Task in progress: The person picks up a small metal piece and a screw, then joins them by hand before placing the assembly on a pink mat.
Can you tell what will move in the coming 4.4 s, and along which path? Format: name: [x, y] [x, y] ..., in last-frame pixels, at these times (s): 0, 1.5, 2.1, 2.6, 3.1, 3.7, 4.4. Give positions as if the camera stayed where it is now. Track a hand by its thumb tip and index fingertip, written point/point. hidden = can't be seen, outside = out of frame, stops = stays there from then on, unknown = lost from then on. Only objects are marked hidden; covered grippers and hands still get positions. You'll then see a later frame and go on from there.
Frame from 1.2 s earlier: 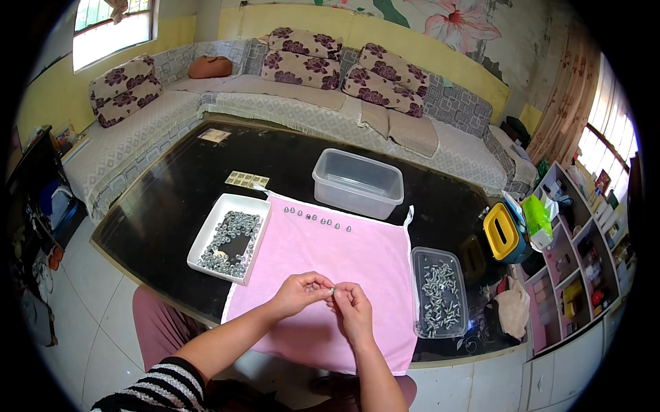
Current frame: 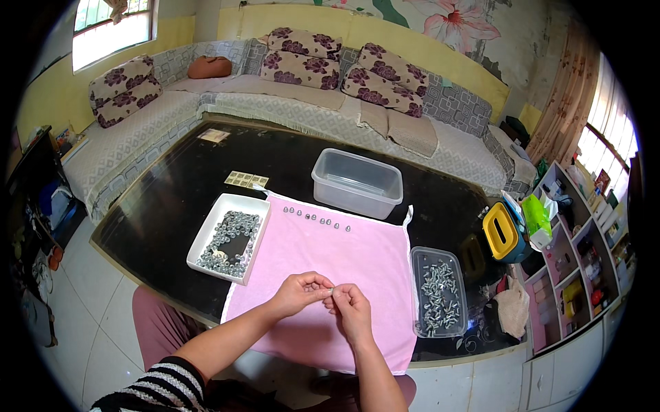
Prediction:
small metal screw with nut: [333, 290] [332, 293] [334, 292] [333, 295] [357, 246] [356, 239] [355, 231]
left hand: [329, 292]/[330, 288] [329, 297]/[331, 292] [329, 297]/[331, 292] [330, 301]/[332, 294] [354, 250]/[354, 244] [354, 245]/[357, 237] [332, 280]/[336, 273]
right hand: [340, 288]/[331, 294] [339, 289]/[330, 297] [339, 288]/[329, 297] [337, 292]/[329, 301] [401, 296]/[404, 296] [431, 301]/[433, 300] [426, 303]/[429, 301]

